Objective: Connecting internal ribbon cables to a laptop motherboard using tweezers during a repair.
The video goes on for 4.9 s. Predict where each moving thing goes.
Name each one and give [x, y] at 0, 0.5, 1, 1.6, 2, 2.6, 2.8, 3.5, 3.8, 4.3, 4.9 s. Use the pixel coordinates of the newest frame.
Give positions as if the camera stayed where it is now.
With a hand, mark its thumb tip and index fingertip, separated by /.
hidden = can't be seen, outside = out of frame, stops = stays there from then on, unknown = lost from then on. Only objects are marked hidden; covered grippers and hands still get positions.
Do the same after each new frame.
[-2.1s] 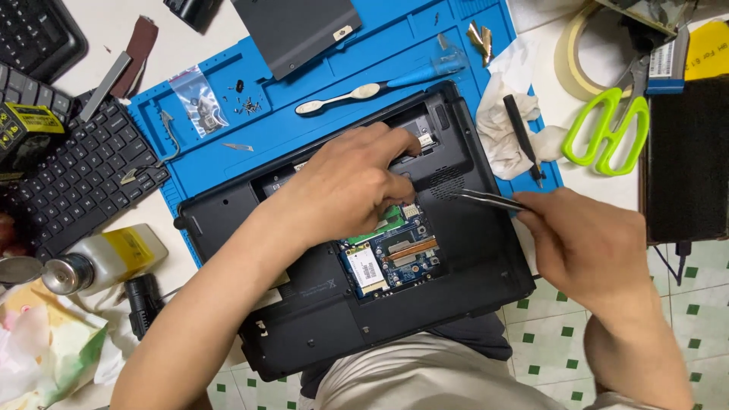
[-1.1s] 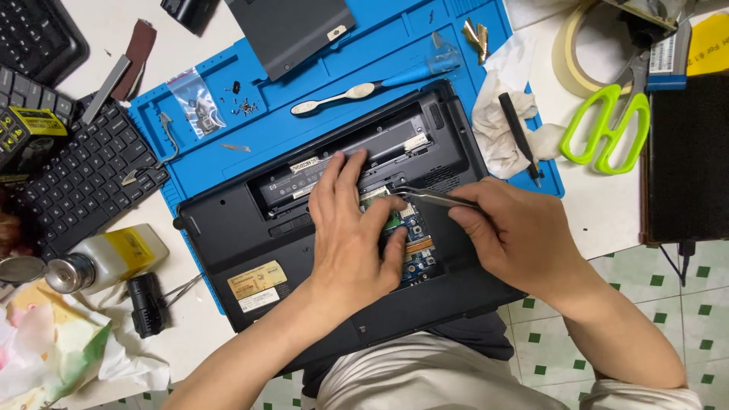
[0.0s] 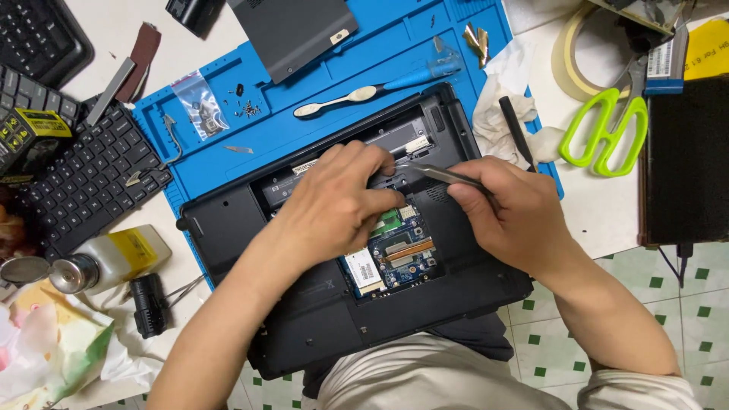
metal curved tweezers: [449, 177] [465, 213] [450, 224] [438, 227] [446, 222] [449, 222] [451, 215] [443, 217] [441, 210] stops
left hand: [381, 201]/[398, 200] [369, 190]/[379, 190] [392, 206]/[393, 195] [391, 206]/[393, 196] [391, 205]/[395, 198] [384, 204]/[396, 204] [387, 209]/[392, 196] [377, 220]/[377, 205] [376, 220]/[377, 204] [376, 219]/[377, 203] [378, 217]/[376, 198]
right hand: [455, 187]/[453, 174] [505, 234]/[489, 208] [489, 261]/[478, 223] [471, 253]/[464, 233] [472, 249]/[480, 250] [481, 241]/[489, 256] [481, 230]/[487, 231] [474, 230]/[482, 247] [461, 212]/[482, 228] [483, 210]/[489, 218] [496, 220]/[482, 217]

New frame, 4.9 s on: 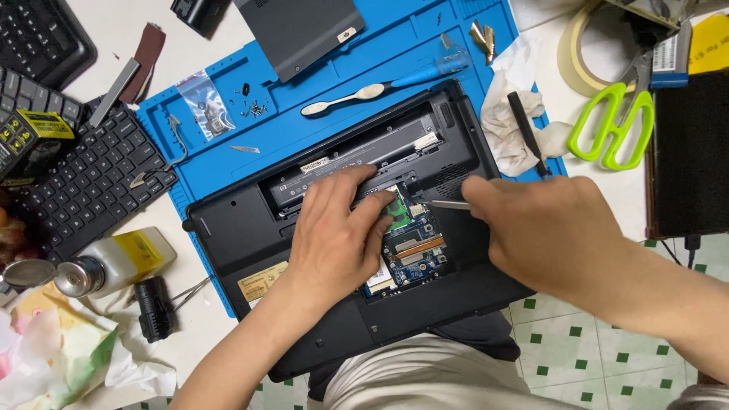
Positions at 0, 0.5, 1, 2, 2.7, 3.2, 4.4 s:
left hand: [388, 214]/[386, 195] [405, 200]/[411, 192] [412, 184]/[401, 193] [418, 181]/[409, 192] [422, 182]/[412, 192] [387, 187]/[402, 192] [383, 183]/[404, 191]
right hand: [506, 215]/[493, 213] [500, 208]/[497, 213] [482, 208]/[490, 208] [488, 198]/[503, 210] [493, 194]/[505, 206] [495, 208]/[498, 212] [497, 220]/[500, 222]

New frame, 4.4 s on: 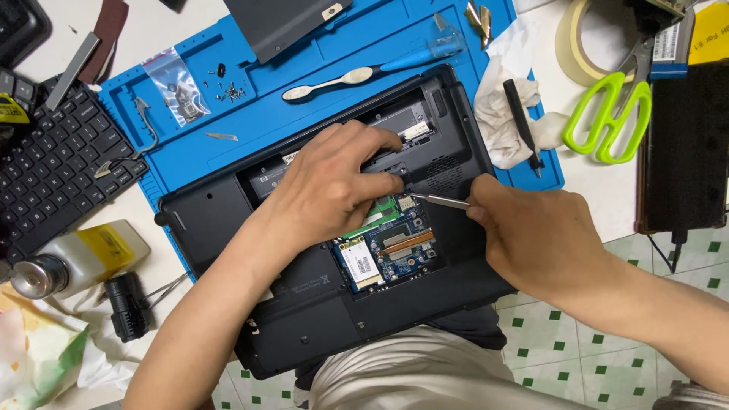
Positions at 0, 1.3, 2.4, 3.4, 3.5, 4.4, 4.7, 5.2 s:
metal curved tweezers: [449, 203] [451, 206] [456, 186] [392, 186] [389, 189] [432, 150] [431, 140] [431, 134]
left hand: [370, 175]/[392, 184] [393, 198]/[400, 165] [397, 221]/[400, 201] [396, 225]/[397, 198] [393, 224]/[397, 194] [399, 213]/[400, 201] [404, 206]/[398, 199] [399, 205]/[401, 201]
right hand: [487, 214]/[490, 216] [518, 232]/[488, 211] [470, 204]/[484, 194] [412, 200]/[435, 189] [412, 198]/[431, 192] [423, 167]/[451, 184] [422, 161]/[464, 175] [422, 153]/[460, 174]

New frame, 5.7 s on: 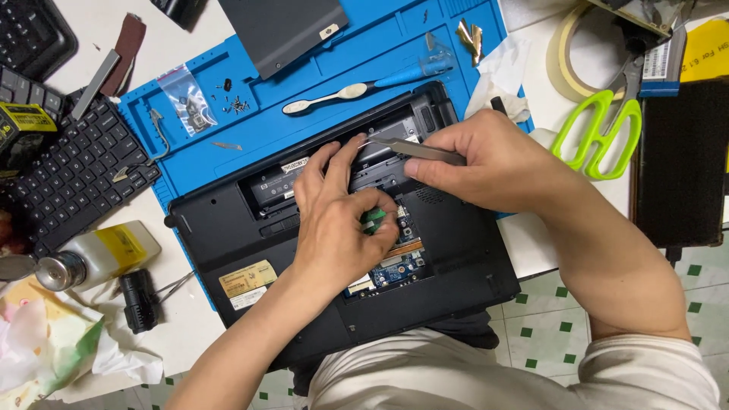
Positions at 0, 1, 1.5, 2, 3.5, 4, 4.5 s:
metal curved tweezers: [421, 150] [419, 151] [421, 151] [418, 153] [416, 197] [426, 188] [440, 211]
left hand: [386, 217]/[390, 212] [396, 218]/[390, 212] [397, 220]/[393, 210] [391, 219]/[390, 215] [393, 222]/[392, 219] [339, 228]/[336, 195] [330, 217]/[334, 210]
right hand: [411, 168]/[458, 181] [407, 167]/[452, 185] [407, 168]/[445, 188] [406, 168]/[454, 183] [422, 205]/[414, 203] [427, 194]/[420, 173] [465, 217]/[494, 223]

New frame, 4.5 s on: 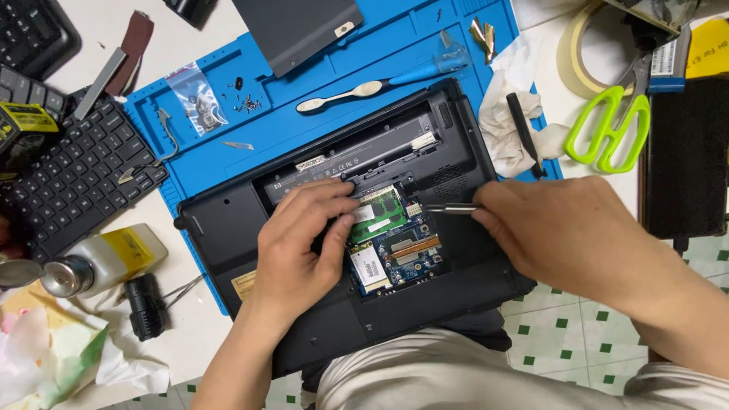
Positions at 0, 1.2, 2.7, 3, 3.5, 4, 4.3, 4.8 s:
left hand: [351, 215]/[355, 208] [347, 207]/[365, 207] [354, 206]/[367, 209] [353, 205]/[367, 208] [354, 205]/[367, 208] [355, 205]/[368, 209] [356, 209]/[370, 210] [399, 216]/[394, 205]
right hand: [481, 213]/[508, 219] [510, 199]/[470, 200] [487, 200]/[472, 201] [496, 202]/[473, 204] [486, 202]/[469, 202] [488, 204]/[472, 204] [486, 204]/[471, 206] [483, 213]/[471, 207]

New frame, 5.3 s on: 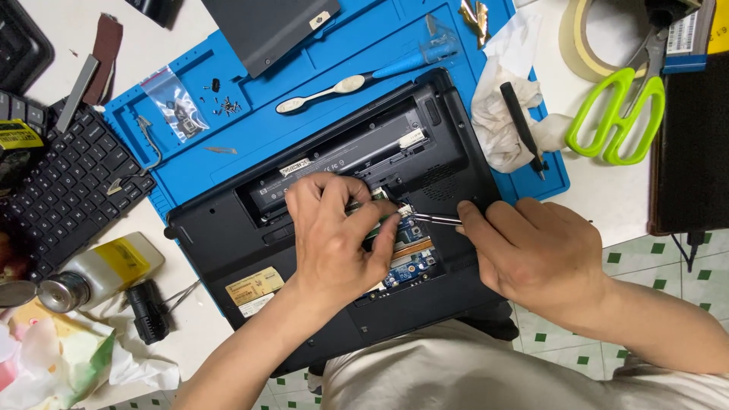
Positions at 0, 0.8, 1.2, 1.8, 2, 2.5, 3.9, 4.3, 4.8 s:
metal curved tweezers: [444, 221] [449, 220] [448, 223] [452, 224] [450, 224] [451, 224] [451, 221] [457, 213] [462, 210]
right hand: [465, 219]/[464, 207] [495, 227]/[472, 214] [501, 237]/[469, 214] [493, 228]/[474, 216] [489, 230]/[472, 217] [488, 233]/[472, 217] [487, 224]/[476, 218] [488, 218]/[480, 209] [490, 216]/[484, 207]

